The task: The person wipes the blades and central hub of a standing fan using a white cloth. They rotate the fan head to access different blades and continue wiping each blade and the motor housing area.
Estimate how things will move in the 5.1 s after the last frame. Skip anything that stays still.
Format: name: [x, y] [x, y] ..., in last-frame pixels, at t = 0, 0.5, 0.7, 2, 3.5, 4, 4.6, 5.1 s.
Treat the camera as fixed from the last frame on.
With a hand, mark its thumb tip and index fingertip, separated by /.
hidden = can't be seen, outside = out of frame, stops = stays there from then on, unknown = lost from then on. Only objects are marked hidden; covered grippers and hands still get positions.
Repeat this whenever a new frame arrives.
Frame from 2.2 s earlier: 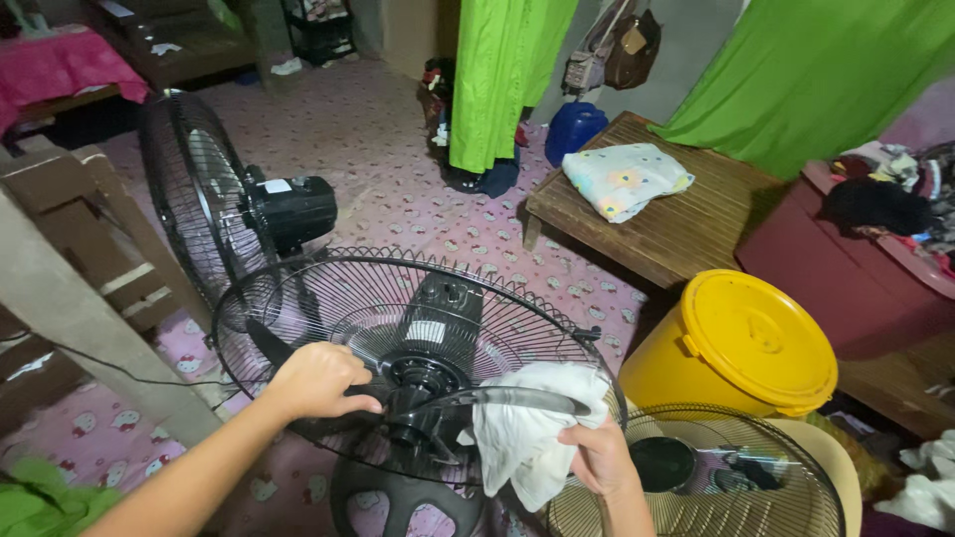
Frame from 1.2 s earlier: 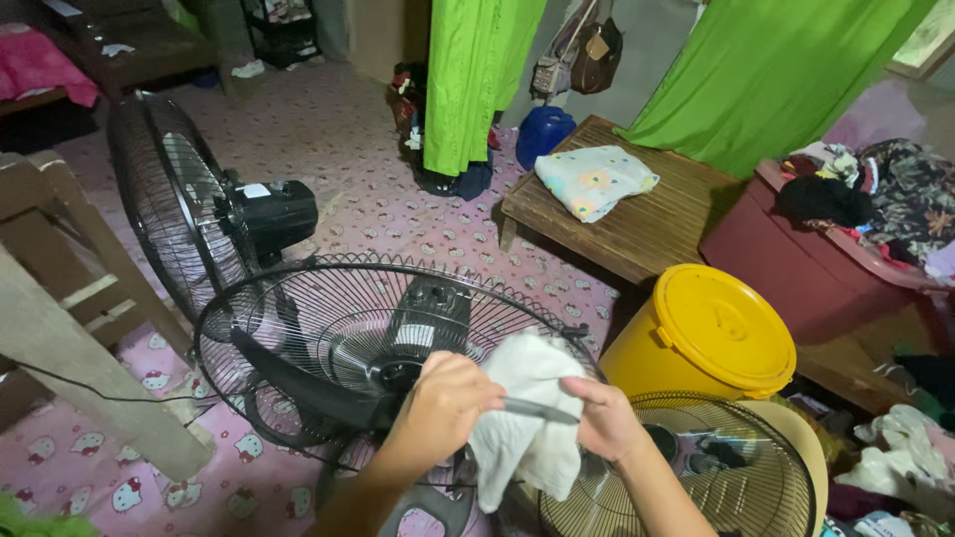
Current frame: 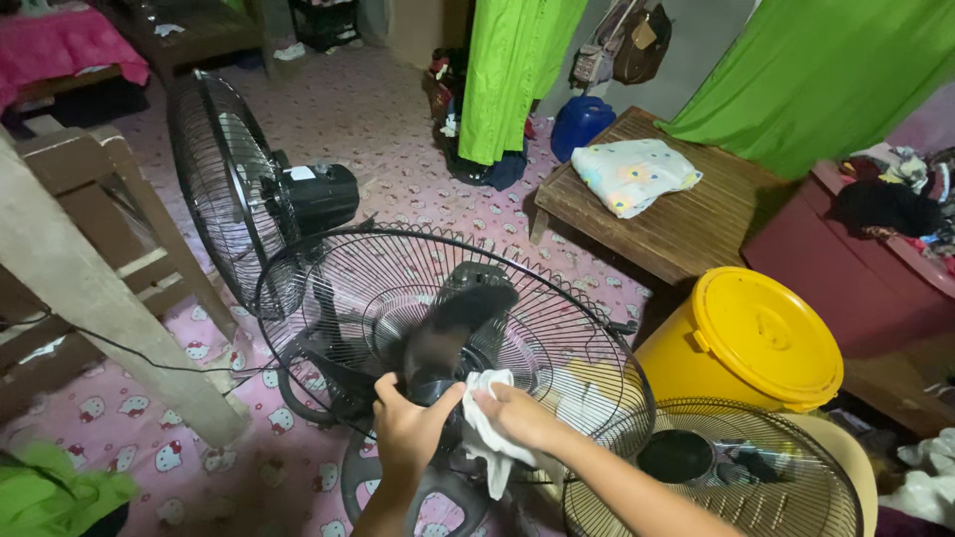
white cloth: [489, 425] [489, 423] [512, 458] [522, 433] [535, 529] outside [559, 440] [503, 466]
left hand: [458, 388]/[391, 376] [466, 390]/[394, 376] [464, 389]/[402, 386] [470, 390]/[434, 372] [467, 385]/[408, 372] [475, 384]/[418, 371] [459, 382]/[407, 388] [449, 412]/[436, 386]
right hand: [478, 395]/[487, 406] [485, 407]/[486, 407] [501, 414]/[495, 417] [467, 435]/[479, 424] [560, 526]/[543, 499] [562, 525]/[529, 502] [566, 426]/[570, 383] [482, 434]/[476, 409]

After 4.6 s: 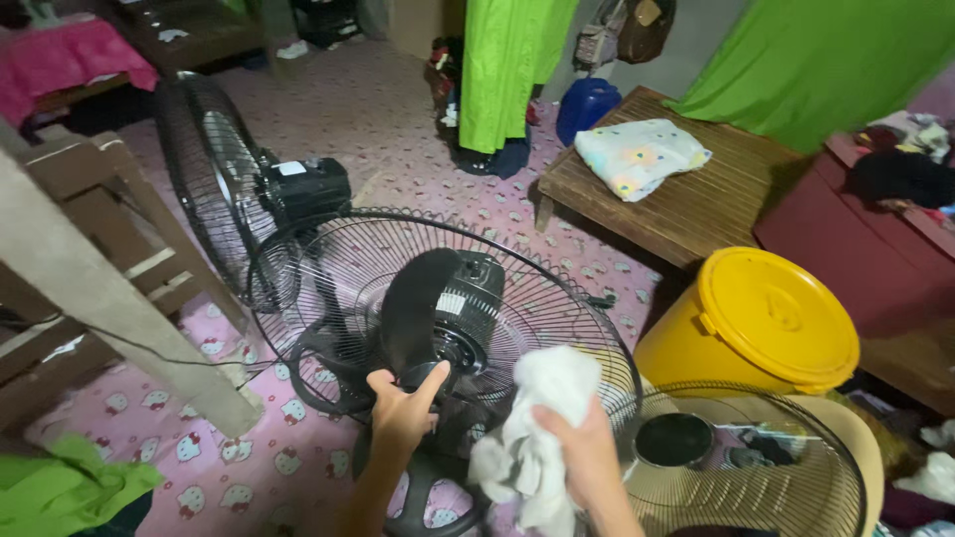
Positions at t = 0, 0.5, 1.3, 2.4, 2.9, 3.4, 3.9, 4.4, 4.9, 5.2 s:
white cloth: [540, 425] [491, 453] [485, 451] [537, 493] [510, 511] [521, 411] [463, 382] [471, 389] [468, 416] [462, 412]
left hand: [444, 370]/[396, 377] [437, 400]/[424, 374] [446, 377]/[388, 380] [436, 370]/[397, 381] [434, 366]/[399, 388] [428, 356]/[446, 384] [427, 353]/[449, 381] [423, 351]/[441, 388] [428, 357]/[434, 379] [428, 357]/[420, 370]
right hand: [547, 412]/[553, 368] [470, 421]/[466, 397] [472, 432]/[467, 402] [526, 485]/[521, 465] [526, 473]/[511, 469] [524, 406]/[561, 388] [471, 385]/[470, 361] [478, 391]/[476, 370] [469, 395]/[475, 391] [453, 410]/[461, 397]

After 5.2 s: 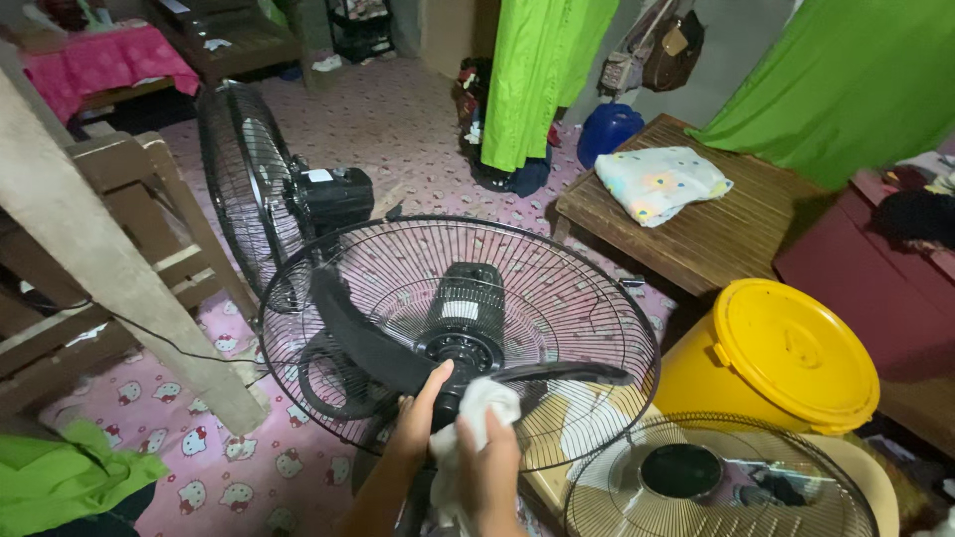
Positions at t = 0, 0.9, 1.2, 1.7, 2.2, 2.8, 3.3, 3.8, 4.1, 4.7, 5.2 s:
white cloth: [475, 425] [479, 433] [476, 426] [477, 426] [478, 442] [470, 432] [489, 410] [493, 403] [562, 406] stops
left hand: [443, 368]/[433, 381] [447, 367]/[457, 369] [447, 365]/[457, 371] [447, 366]/[460, 374] [438, 364]/[458, 367] [440, 369]/[468, 379] [437, 369]/[456, 368] stops
right hand: [466, 422]/[474, 409] [483, 430]/[485, 411] [474, 431]/[477, 403] [474, 429]/[480, 410] [478, 424]/[483, 415] [477, 427]/[480, 417] [498, 411]/[493, 389] [503, 391]/[497, 371] [596, 358]/[603, 357] [585, 366]/[589, 349] [579, 363]/[587, 349]

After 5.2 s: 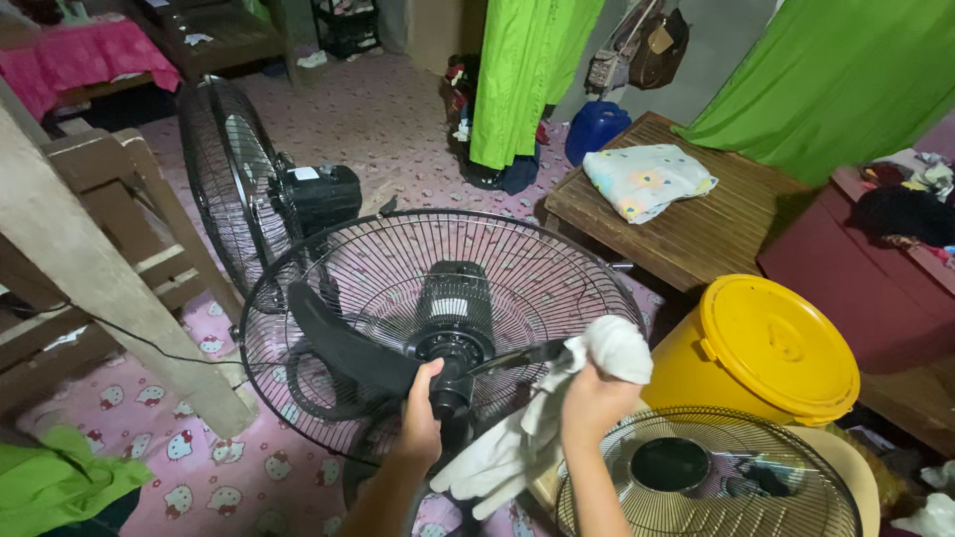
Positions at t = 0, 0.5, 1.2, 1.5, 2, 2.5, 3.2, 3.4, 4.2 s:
white cloth: [552, 403] [496, 414] [467, 405] [554, 363] [533, 375] [532, 364] [530, 349] [463, 389] [538, 366]
left hand: [435, 363]/[449, 364] [448, 391]/[414, 361] [447, 406]/[456, 374] [444, 408]/[452, 378] [440, 402]/[451, 367] [440, 401]/[445, 373] [442, 400]/[450, 367] stops
right hand: [575, 358]/[582, 345] [490, 414]/[502, 393] [480, 410]/[467, 386] [550, 333]/[562, 313] [541, 339]/[548, 324] [555, 328]/[562, 310] [535, 332]/[539, 319] [474, 386]/[472, 364] [561, 363]/[553, 339]

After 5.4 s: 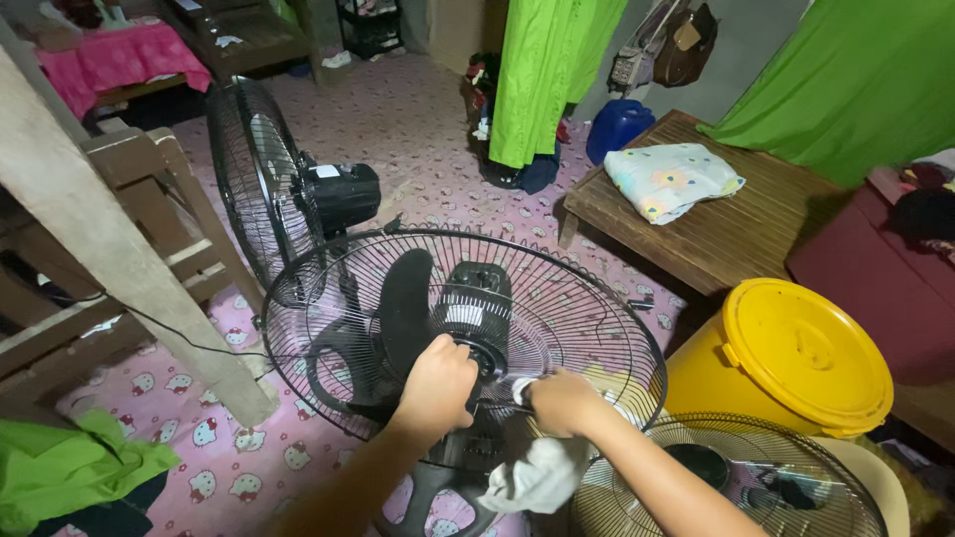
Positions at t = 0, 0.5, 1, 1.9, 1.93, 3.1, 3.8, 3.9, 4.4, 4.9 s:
white cloth: [534, 465] [523, 439] [521, 454] [518, 465] [518, 464] [485, 467] [504, 474] [503, 475] [509, 478] [494, 470]
left hand: [463, 420]/[462, 383] [460, 419]/[459, 386] [459, 418]/[458, 389] [465, 398]/[466, 381] [470, 391]/[469, 379] [471, 366]/[455, 354] [466, 372]/[460, 361] stops
right hand: [537, 414]/[534, 409] [501, 421]/[498, 413] [502, 415]/[501, 407] [508, 417]/[495, 405] [510, 417]/[495, 405] [492, 430]/[482, 415] [491, 427]/[485, 412] [497, 430]/[488, 418] [496, 441]/[490, 432] [502, 433]/[491, 426]

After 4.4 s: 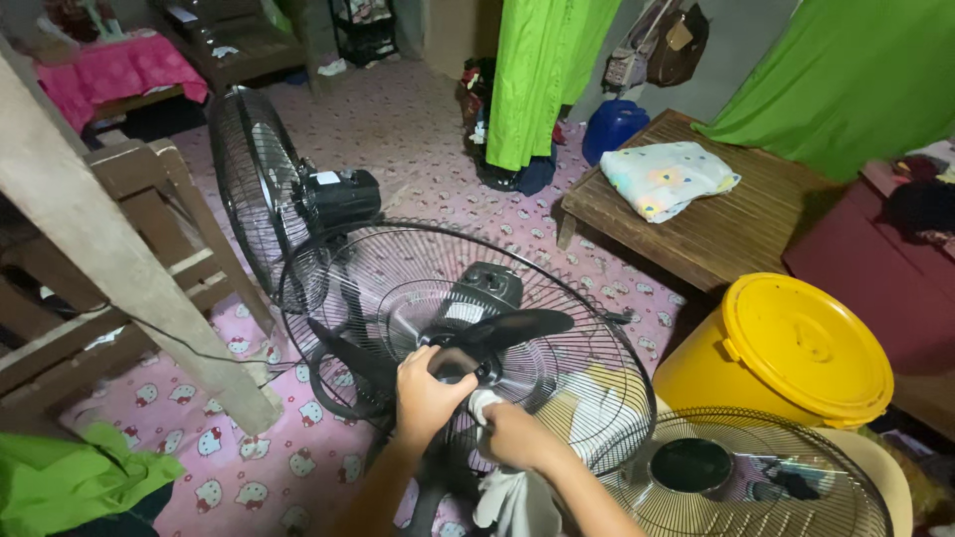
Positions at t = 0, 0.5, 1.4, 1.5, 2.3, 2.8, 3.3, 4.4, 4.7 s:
white cloth: [510, 477] [495, 469] [518, 518] [526, 518] [495, 391] [495, 385] [459, 379] [498, 374] [489, 407]
left hand: [469, 374]/[452, 361] [466, 372]/[458, 361] [469, 374]/[459, 362] [473, 378]/[460, 361] [474, 399]/[459, 356] [471, 396]/[450, 356] [474, 393]/[464, 369] [460, 407]/[469, 368] [455, 412]/[460, 365]
right hand: [496, 441]/[490, 432] [503, 432]/[491, 426] [547, 509]/[534, 487] [550, 510]/[534, 478] [510, 377]/[512, 345] [512, 370]/[512, 345] [467, 402]/[464, 379] [506, 358]/[516, 334] [507, 404]/[508, 390]

